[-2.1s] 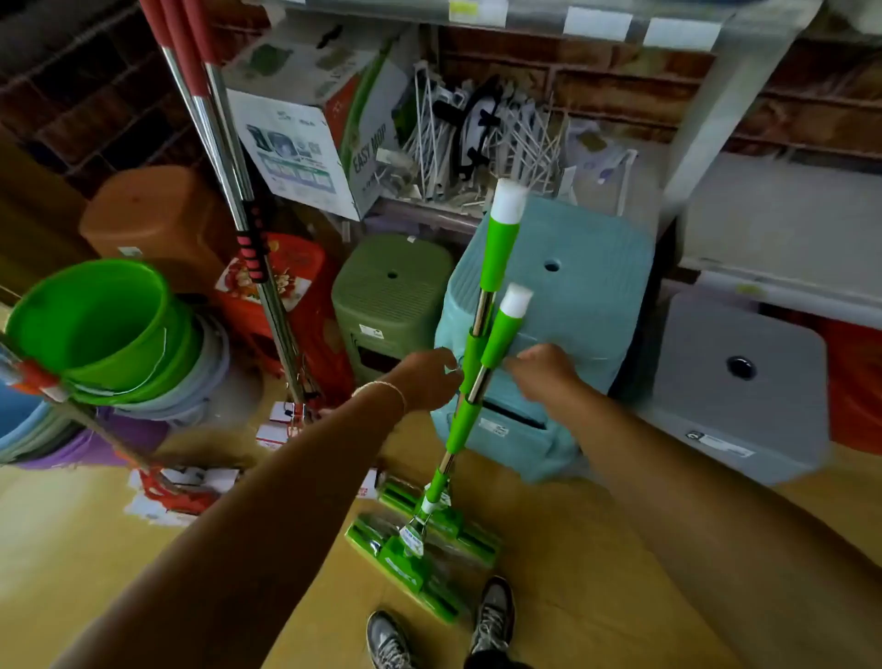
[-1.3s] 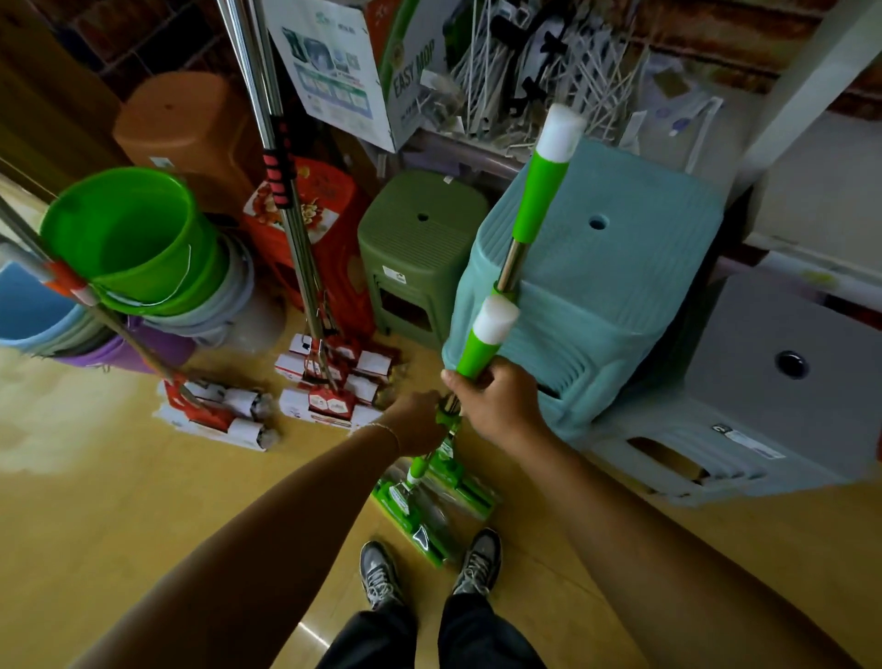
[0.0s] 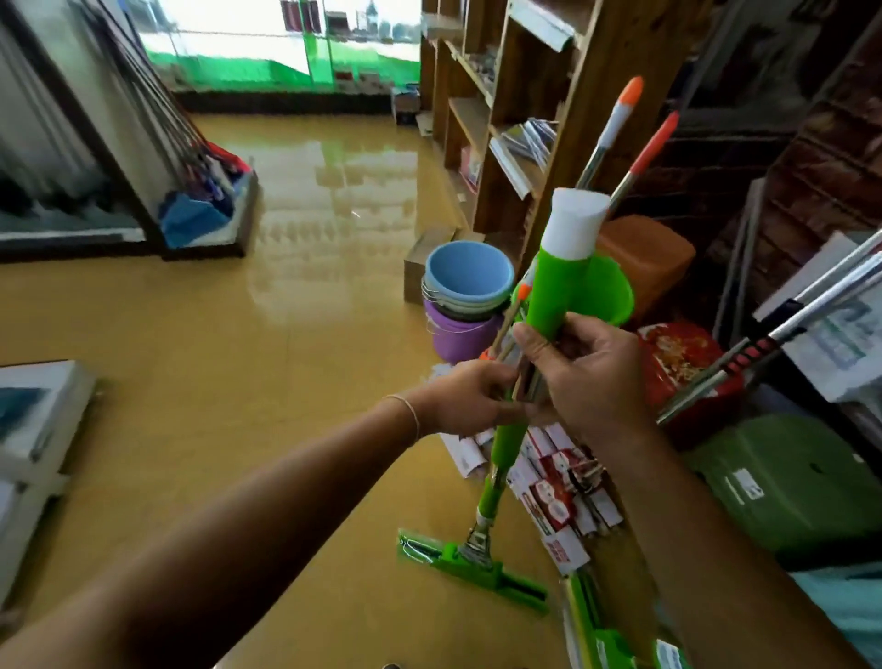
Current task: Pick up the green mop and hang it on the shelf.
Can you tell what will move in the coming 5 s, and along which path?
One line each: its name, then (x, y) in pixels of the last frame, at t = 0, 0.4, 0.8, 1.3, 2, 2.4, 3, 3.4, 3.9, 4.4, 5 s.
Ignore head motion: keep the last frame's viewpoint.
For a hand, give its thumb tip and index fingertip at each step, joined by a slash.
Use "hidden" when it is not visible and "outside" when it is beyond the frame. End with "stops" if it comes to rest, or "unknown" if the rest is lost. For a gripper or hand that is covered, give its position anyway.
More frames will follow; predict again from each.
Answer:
green sponge mop with white cap: (507, 443) (353, 300) (248, 162) (148, 122) (59, 58) (8, 26) outside outside outside outside outside
left hand: (531, 409)/(527, 406) (373, 272)/(373, 271) (260, 143)/(259, 144) (158, 108)/(153, 101) (67, 47)/(67, 52) (12, 21)/(1, 7) outside outside outside outside outside
right hand: (516, 327)/(520, 334) (328, 190)/(340, 202) (210, 56)/(217, 64) (91, 29)/(100, 37) outside outside outside outside outside outside outside

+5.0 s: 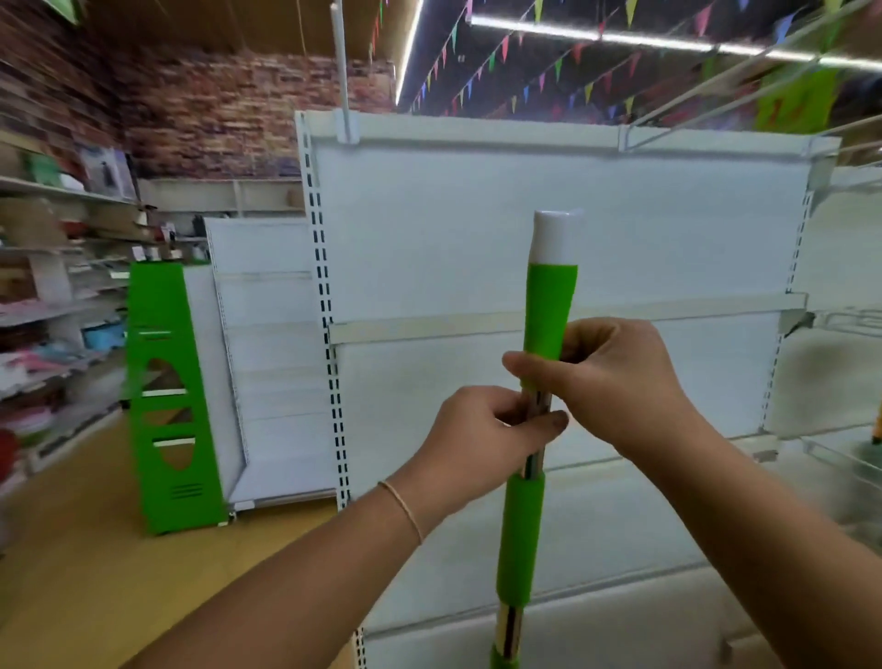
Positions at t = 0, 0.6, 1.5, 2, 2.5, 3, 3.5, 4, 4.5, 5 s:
green sponge mop with white cap: (520, 538) (386, 418) (372, 384) (363, 369) (368, 362) (365, 389) hidden hidden hidden hidden
left hand: (562, 412)/(550, 434) (397, 270)/(410, 273) (375, 250)/(380, 258) (365, 246)/(369, 265) (369, 249)/(370, 268) (293, 359)/(294, 355) outside outside outside outside
right hand: (508, 359)/(529, 368) (344, 151)/(380, 180) (328, 167)/(358, 192) (325, 188)/(359, 214) (331, 192)/(359, 224) (317, 280)/(316, 253) outside outside outside outside

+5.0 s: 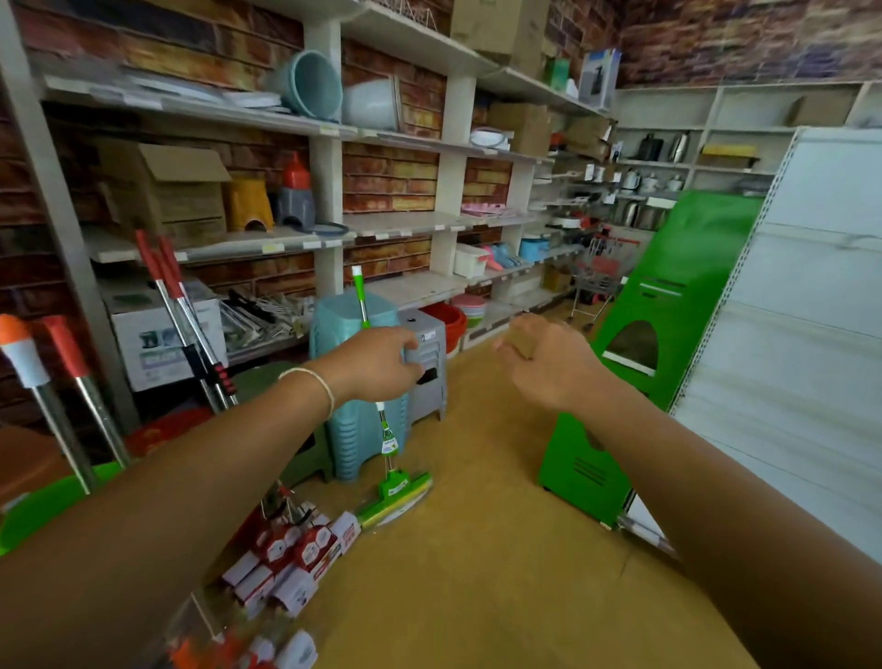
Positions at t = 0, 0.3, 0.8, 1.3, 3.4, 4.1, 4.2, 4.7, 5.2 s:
green sponge mop with white cap: (379, 401) (379, 401) (379, 401) (379, 401) (376, 394) (374, 399) (372, 410) (360, 511) outside
left hand: (425, 363)/(418, 341) (406, 309)/(403, 301) (429, 283)/(432, 283) (425, 278)/(420, 274) (405, 327)/(399, 329) (413, 310)/(407, 322) (411, 323)/(416, 325) (439, 346)/(424, 379) (457, 572)/(464, 590)
right hand: (500, 339)/(511, 331) (470, 289)/(481, 277) (475, 274)/(484, 271) (457, 268)/(461, 262) (397, 298)/(394, 300) (415, 276)/(405, 280) (419, 283)/(408, 287) (465, 311)/(454, 310) (512, 519)/(522, 491)

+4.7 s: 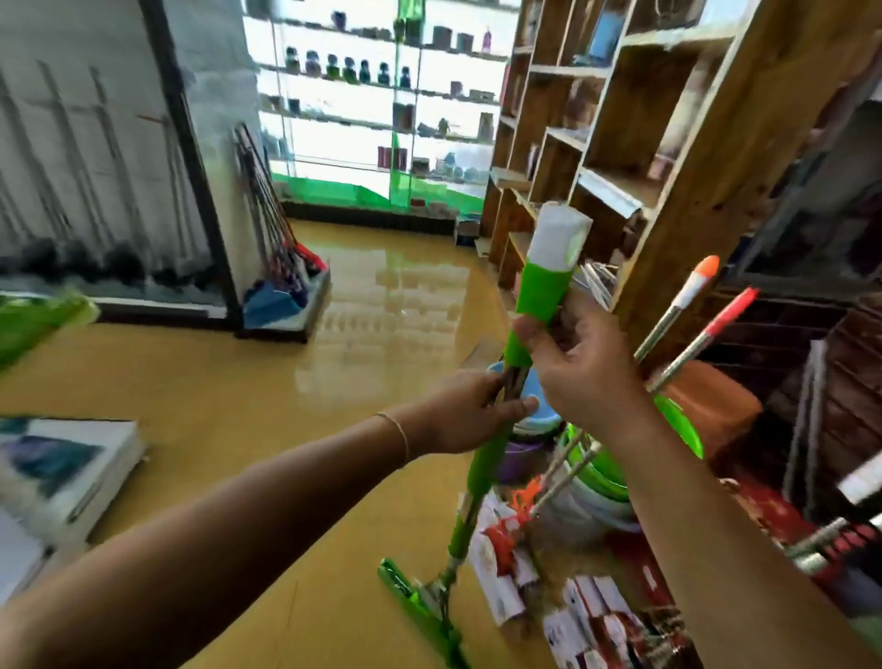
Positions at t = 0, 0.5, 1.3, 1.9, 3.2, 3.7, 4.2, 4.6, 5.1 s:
green sponge mop with white cap: (487, 462) (315, 324) (213, 232) (171, 193) outside outside outside outside outside
left hand: (545, 400)/(517, 406) (324, 251)/(318, 254) (203, 165)/(196, 167) (166, 136)/(156, 143) outside outside outside outside outside
right hand: (511, 317)/(514, 301) (298, 193)/(297, 186) (168, 110)/(168, 112) (134, 99)/(134, 97) outside outside outside outside outside

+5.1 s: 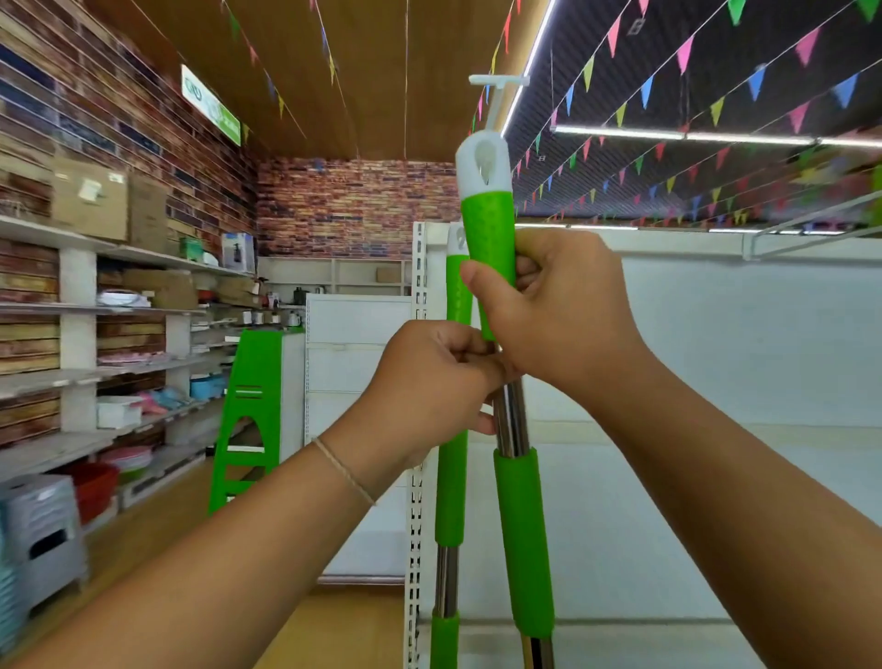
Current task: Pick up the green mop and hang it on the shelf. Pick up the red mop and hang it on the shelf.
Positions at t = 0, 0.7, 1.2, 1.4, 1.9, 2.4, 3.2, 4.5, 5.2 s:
green sponge mop with white cap: (525, 541) (490, 487) (490, 479) (487, 479) (442, 480) hidden hidden hidden hidden
left hand: (502, 373)/(506, 374) (478, 360)/(467, 384) (482, 358)/(471, 388) (466, 405)/(457, 411) (256, 467)/(260, 441) outside outside outside outside
right hand: (464, 257)/(491, 288) (455, 294)/(476, 312) (453, 298)/(466, 309) (461, 324)/(477, 318) (289, 439)/(301, 403) outside/(29, 523) outside outside outside

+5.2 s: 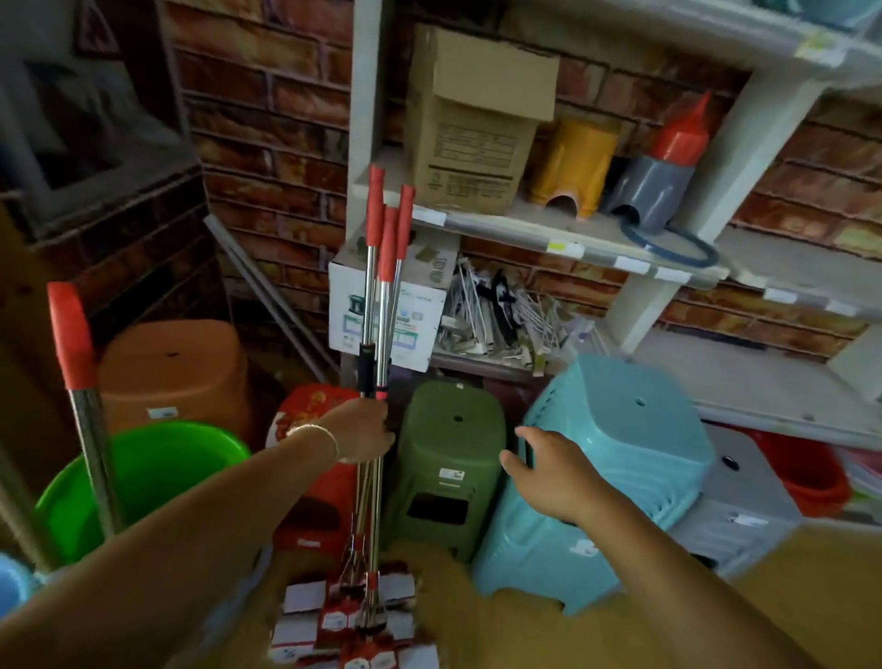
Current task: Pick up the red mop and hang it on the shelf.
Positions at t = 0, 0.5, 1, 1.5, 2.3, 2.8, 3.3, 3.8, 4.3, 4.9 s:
red mop with red-and-black ribbed grip: (380, 406) (380, 406) (379, 412) (381, 418) (401, 486) (410, 517) (408, 581) outside outside hidden
left hand: (402, 429)/(385, 429) (363, 425)/(358, 428) (395, 375)/(380, 368) (392, 392)/(379, 388) (413, 435)/(404, 437) (436, 474)/(424, 471) (449, 545)/(433, 548) outside/(437, 658) outside unknown
right hand: (501, 449)/(518, 422) (419, 363)/(424, 356) (382, 324)/(391, 328) (382, 324)/(391, 325) (406, 386)/(407, 385) (428, 426)/(422, 423) (437, 518)/(432, 513) (438, 651)/(438, 658) unknown

